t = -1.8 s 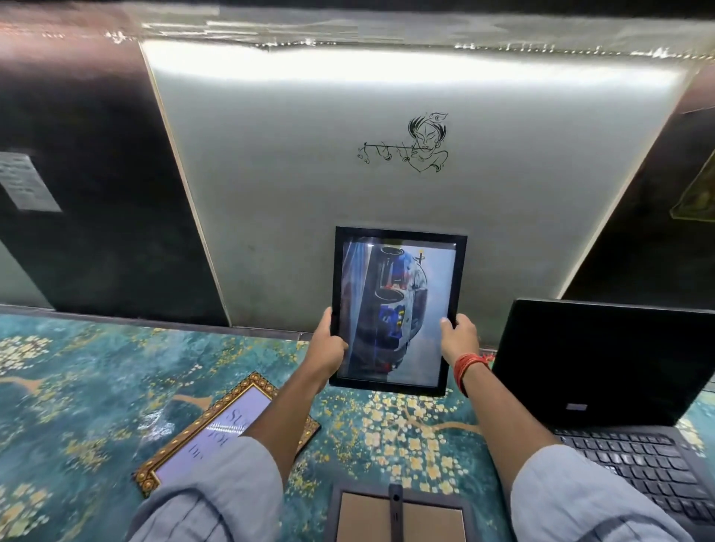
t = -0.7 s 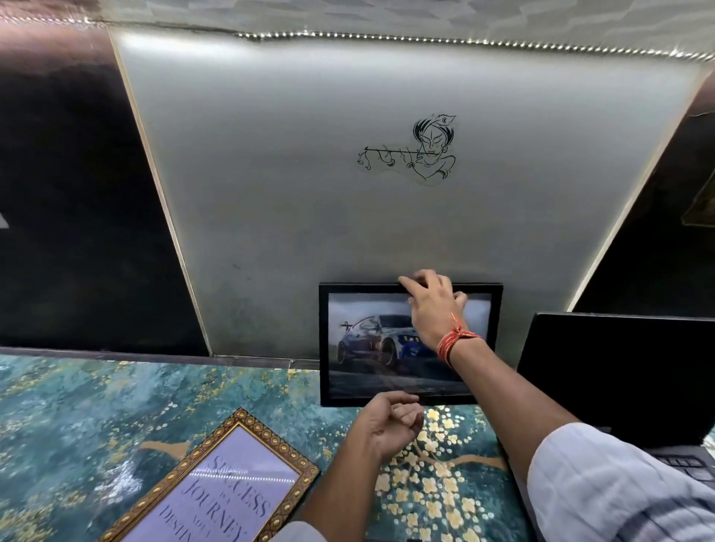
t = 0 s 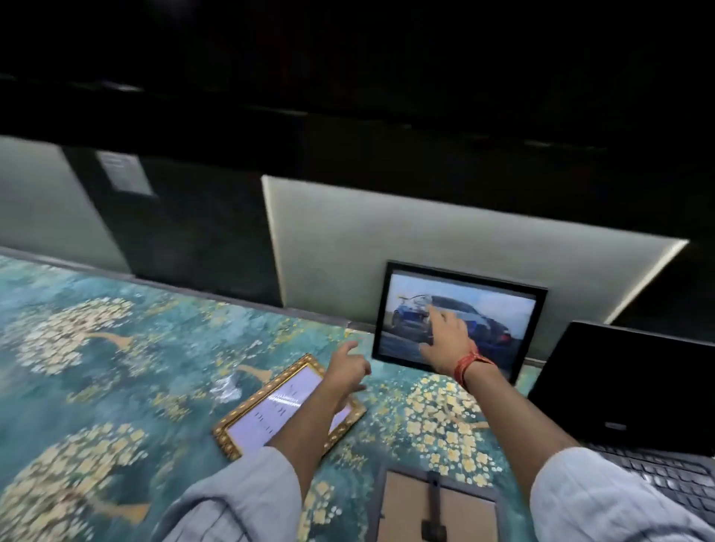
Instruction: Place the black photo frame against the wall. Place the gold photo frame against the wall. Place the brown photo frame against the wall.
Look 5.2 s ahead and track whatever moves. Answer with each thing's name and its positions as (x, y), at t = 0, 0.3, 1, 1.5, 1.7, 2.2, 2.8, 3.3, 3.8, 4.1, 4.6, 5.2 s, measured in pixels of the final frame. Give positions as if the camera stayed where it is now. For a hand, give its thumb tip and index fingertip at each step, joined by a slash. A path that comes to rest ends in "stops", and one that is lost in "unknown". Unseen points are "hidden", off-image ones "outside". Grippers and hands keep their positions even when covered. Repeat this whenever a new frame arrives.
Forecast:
gold photo frame with 'Success' quote: (288, 416) (288, 430) (287, 436) (276, 367) (288, 358) (318, 314) (323, 301) stops
brown photo frame with 'Great Things' quote: (437, 514) (437, 514) (437, 514) (437, 514) (437, 514) (437, 514) (437, 514) (437, 514) (437, 514) (437, 514) (429, 528) (412, 476)
left hand: (367, 371)/(361, 345) (284, 427)/(254, 400) (220, 446)/(221, 420) (239, 396)/(238, 378) (247, 388)/(250, 371) (281, 326)/(280, 309) (286, 314)/(284, 294) (287, 308)/(287, 290) (324, 389)/(303, 359) (387, 541)/(375, 463) outside/(386, 490) (372, 506)/(370, 476)
right hand: (420, 345)/(430, 306) (346, 409)/(356, 383) (329, 415)/(347, 383) (313, 336)/(334, 313) (320, 357)/(325, 347) (348, 320)/(355, 316) (350, 308)/(363, 303) (351, 305)/(361, 304) (345, 379)/(356, 365) (404, 480)/(410, 461) (423, 525)/(437, 516) (412, 460)/(414, 464)

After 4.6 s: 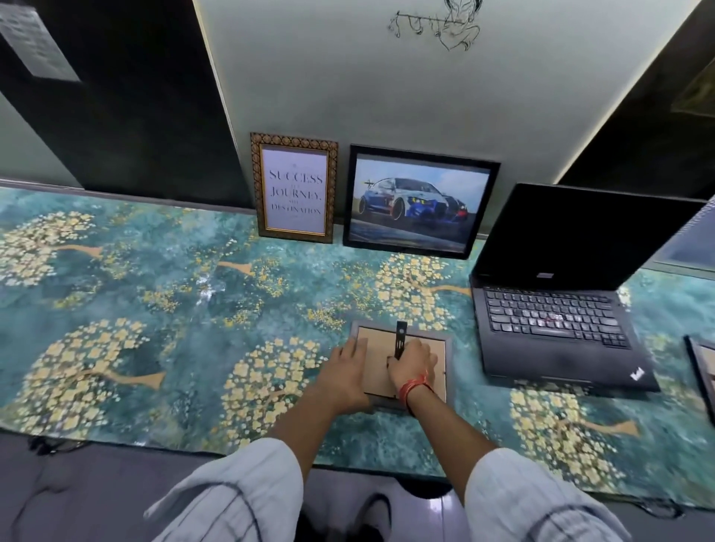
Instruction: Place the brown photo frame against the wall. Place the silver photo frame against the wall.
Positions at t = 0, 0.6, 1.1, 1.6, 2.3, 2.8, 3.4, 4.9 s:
brown photo frame with 'Great Things' quote: (400, 367) (389, 328) (370, 303) (369, 299) (371, 311) stops
left hand: (378, 407)/(363, 336) (352, 341)/(349, 322) (342, 299)/(341, 292) (344, 285)/(336, 301) (338, 260)/(370, 300) (322, 269)/(351, 299) (423, 220)/(414, 200) outside
right hand: (394, 355)/(404, 349) (383, 310)/(385, 313) (370, 293)/(373, 298) (397, 223)/(399, 243) (421, 284)/(417, 288) (412, 288)/(408, 290) (495, 235)/(518, 215) outside

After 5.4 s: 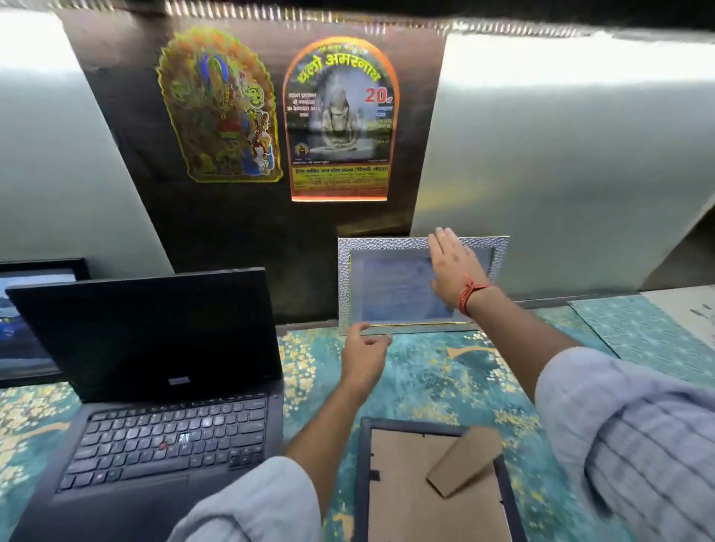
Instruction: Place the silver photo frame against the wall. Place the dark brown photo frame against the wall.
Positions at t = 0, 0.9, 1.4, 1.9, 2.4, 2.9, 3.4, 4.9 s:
silver photo frame with 'Small Steps' quote: (418, 284) (382, 243) (385, 274) stops
dark brown photo frame with 'Stay Focused' quote: (436, 487) (436, 487) (436, 487) (436, 487) (436, 487) (431, 491) (428, 489) (420, 452)
left hand: (388, 338)/(374, 327) (361, 307)/(347, 299) (335, 329)/(331, 294) (334, 318)/(331, 299) (384, 404)/(347, 383) outside/(376, 453) outside/(376, 450) (416, 416)/(403, 404)
right hand: (438, 272)/(434, 235) (443, 230)/(448, 228) (430, 266)/(434, 267) (428, 266)/(431, 267) (441, 372)/(461, 353) (462, 455)/(455, 436) (459, 457)/(468, 454) (455, 448)/(474, 470)

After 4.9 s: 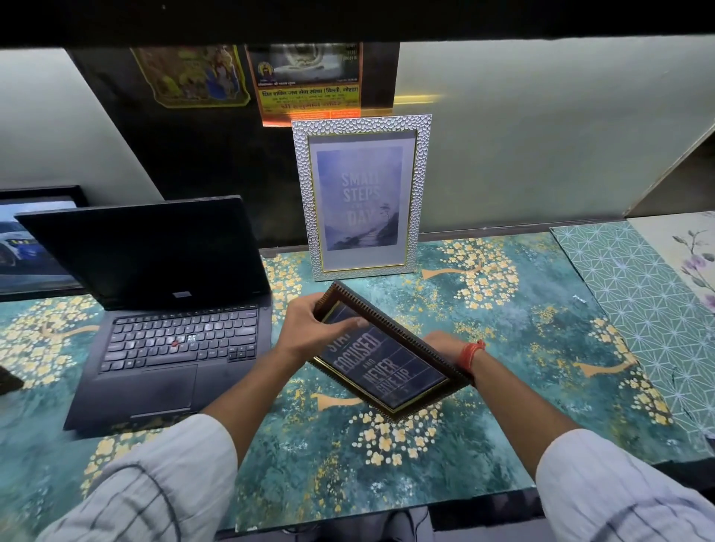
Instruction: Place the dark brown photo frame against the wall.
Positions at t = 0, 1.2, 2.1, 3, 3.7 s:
dark brown photo frame with 'Stay Focused' quote: (383, 352) (388, 344) (410, 335) (417, 336) (411, 337)
left hand: (366, 323)/(355, 314) (332, 327)/(298, 310) (370, 312)/(372, 300) (357, 343)/(361, 329) (345, 366)/(352, 333)
right hand: (407, 349)/(417, 364) (398, 342)/(395, 342) (446, 323)/(444, 338) (472, 348)/(453, 348) (435, 376)/(456, 368)

